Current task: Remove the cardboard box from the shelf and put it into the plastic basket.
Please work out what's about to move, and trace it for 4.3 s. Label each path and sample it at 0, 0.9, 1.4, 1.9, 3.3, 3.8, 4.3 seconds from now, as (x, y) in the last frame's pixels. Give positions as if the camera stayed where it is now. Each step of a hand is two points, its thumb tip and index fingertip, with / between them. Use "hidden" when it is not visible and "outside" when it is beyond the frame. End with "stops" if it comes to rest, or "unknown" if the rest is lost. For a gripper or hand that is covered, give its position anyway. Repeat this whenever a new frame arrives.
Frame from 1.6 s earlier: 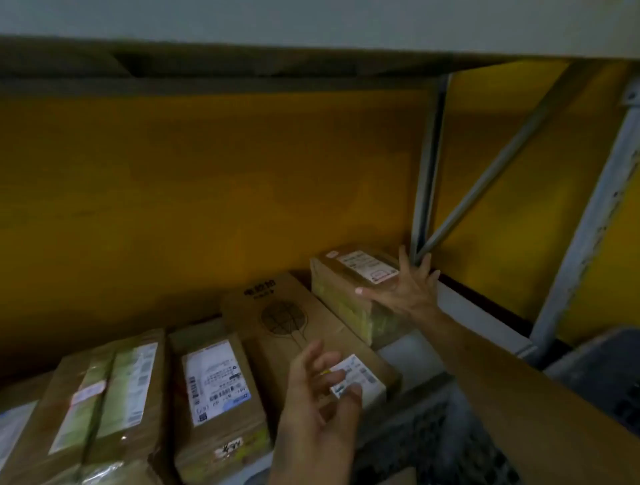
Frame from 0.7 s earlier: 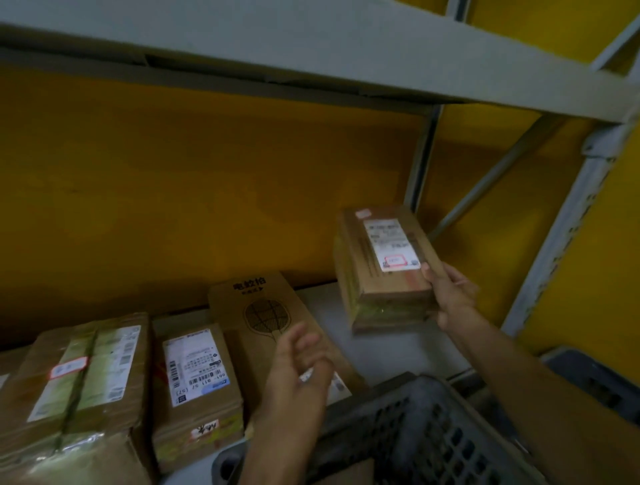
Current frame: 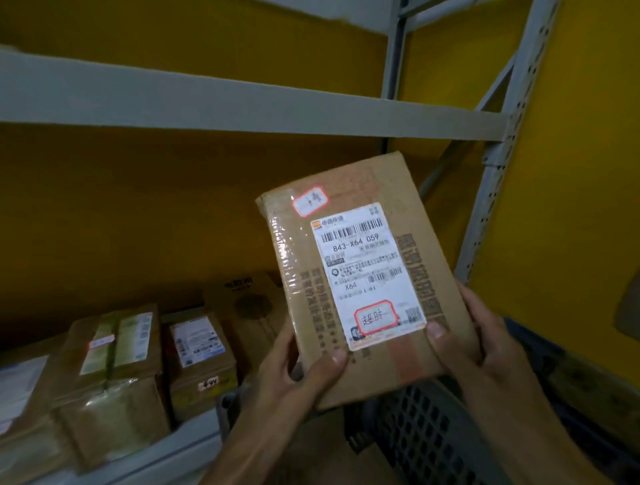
cardboard box with white label and two red-edged stickers: (365, 280) (562, 352) (539, 378) (511, 409) stops
long flat cardboard box with mosquito swatter drawing: (250, 318) (250, 318) (250, 318) (250, 318) (325, 279) (341, 277) (359, 275)
left hand: (352, 360)/(327, 307) (516, 307)/(514, 321) (420, 318)/(414, 288) (273, 297)/(259, 287) (289, 335)/(274, 320) unknown
right hand: (431, 318)/(441, 269) (582, 349)/(554, 353) unknown

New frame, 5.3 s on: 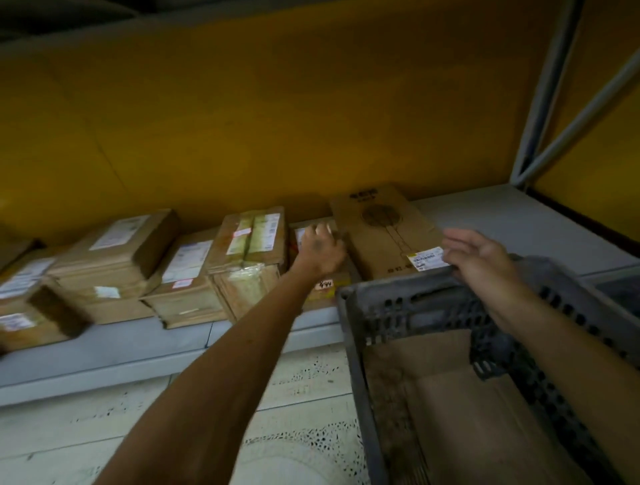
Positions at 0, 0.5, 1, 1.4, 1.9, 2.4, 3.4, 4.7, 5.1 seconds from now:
small cardboard box with yellow and red tape: (322, 262) (326, 253) (456, 134) (558, 104) (539, 194) (568, 132) (444, 169) (242, 266) (242, 266)
cardboard box with greenish tape over its label: (248, 260) (248, 260) (248, 260) (248, 260) (248, 260) (248, 260) (248, 260) (240, 271) (226, 172)
left hand: (341, 242)/(326, 226) (336, 258)/(337, 226) (449, 207)/(484, 128) (479, 189)/(458, 156) (470, 129)/(478, 200) (540, 244)/(475, 100) (438, 256)/(424, 151) (221, 253)/(219, 268) (176, 175)/(183, 170)
right hand: (442, 250)/(439, 229) (446, 254)/(429, 241) (497, 129)/(468, 136) (580, 172)/(577, 111) (574, 128)/(501, 193) (584, 190)/(535, 175) (449, 164)/(435, 179) (259, 254)/(266, 258) (265, 148)/(267, 149)

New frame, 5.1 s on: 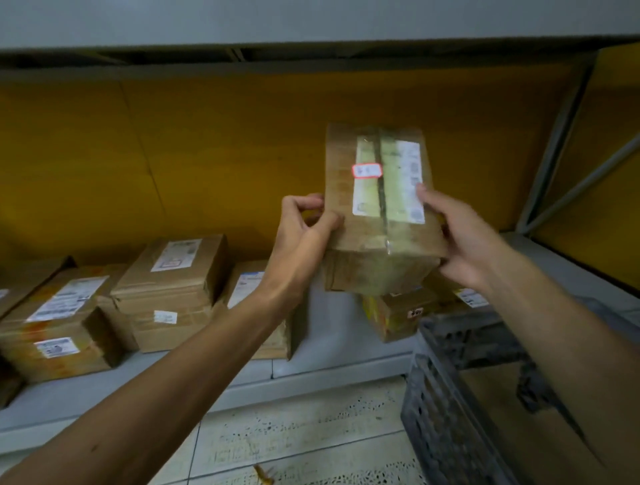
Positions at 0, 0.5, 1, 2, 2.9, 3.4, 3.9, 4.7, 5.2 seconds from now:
cardboard box with greenish tape over its label: (382, 208) (427, 189) (439, 165) (335, 299) (343, 307) stops
worn cardboard box with blue-and-white label: (255, 305) (255, 305) (255, 305) (255, 305) (340, 169) (495, 148) (488, 170) (484, 159) (353, 201)
left hand: (344, 208)/(325, 203) (398, 245)/(356, 215) (491, 260)/(469, 159) (310, 315)/(311, 276) (352, 207)/(365, 123) (423, 180)/(351, 132) (422, 215)/(381, 157) (377, 192)/(364, 167) (344, 223)/(310, 146)
right hand: (411, 190)/(396, 191) (443, 213)/(443, 189) (500, 197)/(455, 194) (352, 304)/(352, 281) (402, 121)/(380, 144) (490, 204)/(490, 153) (488, 204)/(452, 190) (486, 156)/(449, 166) (349, 214)/(343, 175)

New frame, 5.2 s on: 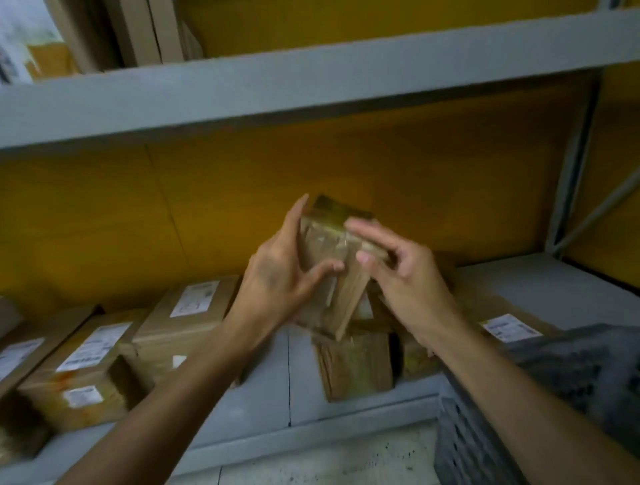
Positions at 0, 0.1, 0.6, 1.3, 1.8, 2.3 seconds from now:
cardboard box with greenish tape over its label: (355, 355) (355, 355) (321, 334) (310, 326) stops
worn cardboard box with blue-and-white label: (335, 268) (301, 298) (181, 305) (155, 361) stops
wide cardboard box with red-marked white label: (188, 328) (188, 328) (188, 328) (195, 334) (182, 294) (156, 266)
left hand: (348, 266)/(311, 192) (324, 272)/(305, 227) (238, 292)/(236, 282) (153, 342)/(148, 326) (118, 281)/(115, 278) (9, 292)/outside
right hand: (353, 255)/(344, 218) (345, 265)/(352, 227) (361, 346)/(358, 326) (197, 317)/(206, 294) (185, 257)/(210, 251) (142, 242)/(193, 226)

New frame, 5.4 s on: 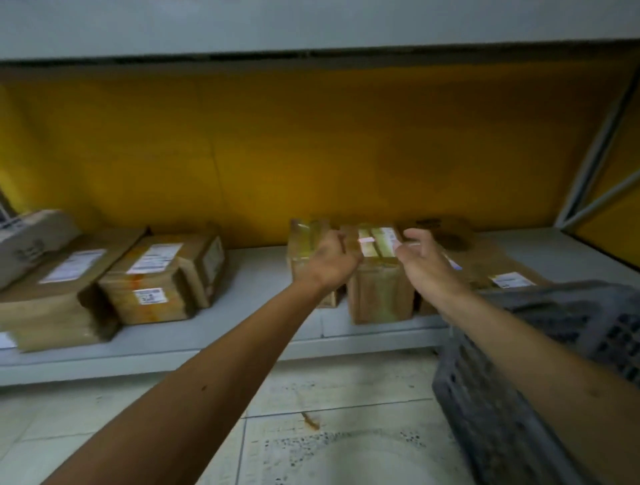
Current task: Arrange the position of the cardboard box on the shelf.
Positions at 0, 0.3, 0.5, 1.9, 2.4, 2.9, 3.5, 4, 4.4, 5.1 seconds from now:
cardboard box with greenish tape over its label: (378, 272) (355, 272) (361, 271) stops
worn cardboard box with blue-and-white label: (310, 258) (299, 260) (281, 265) (299, 267) stops
thin flat cardboard box with white label: (203, 265) (203, 265) (203, 265) (281, 153) (273, 156) (252, 143) (199, 221) (176, 269) stops
cardboard box with orange tape and 075 sticker: (152, 278) (152, 278) (152, 278) (152, 278) (152, 278) (152, 278) (152, 278) (152, 278) (142, 271) (141, 292)
left hand: (364, 250)/(354, 238) (307, 241)/(289, 241) (263, 234)/(242, 235) (281, 140)/(267, 109) (250, 193)/(274, 155) (212, 168)/(236, 154) (202, 215)/(185, 195) (213, 268)/(200, 249) (149, 268)/(139, 269) (165, 288)/(129, 294)
right hand: (394, 238)/(402, 231) (325, 227)/(331, 226) (275, 220)/(279, 226) (284, 175)/(279, 168) (303, 188)/(306, 171) (293, 160)/(311, 135) (300, 223)/(303, 215) (305, 240)/(300, 235) (299, 240)/(290, 235) (260, 239)/(254, 236)

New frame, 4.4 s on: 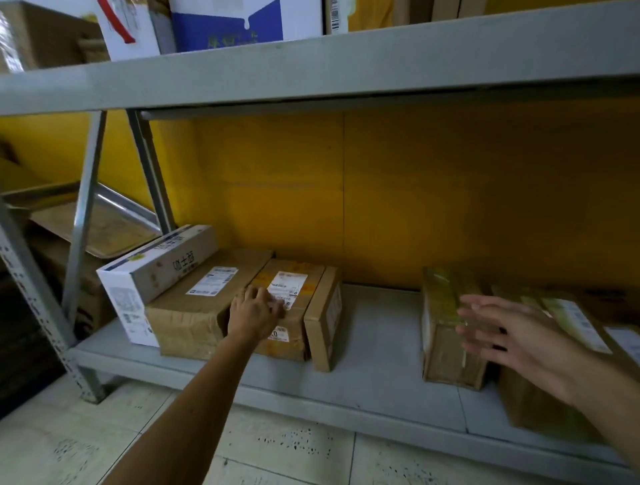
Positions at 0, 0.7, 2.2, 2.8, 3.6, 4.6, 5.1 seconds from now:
thin flat cardboard box with white label: (324, 316) (324, 316) (324, 316) (324, 316) (324, 316) (322, 306) (311, 311)
cardboard box with orange tape and 075 sticker: (282, 308) (281, 332) (484, 259) (465, 271) (449, 234) (270, 309) (273, 302)
left hand: (279, 299)/(267, 297) (295, 326)/(256, 321) (407, 271)/(406, 241) (386, 190)/(403, 256) (409, 252)/(405, 226) (295, 306)/(260, 276) (189, 276)/(153, 282)
right hand: (472, 311)/(459, 301) (422, 299)/(411, 293) (575, 279)/(520, 208) (548, 230)/(471, 284) (518, 235)/(491, 216) (323, 330)/(314, 308) (289, 324)/(302, 278)

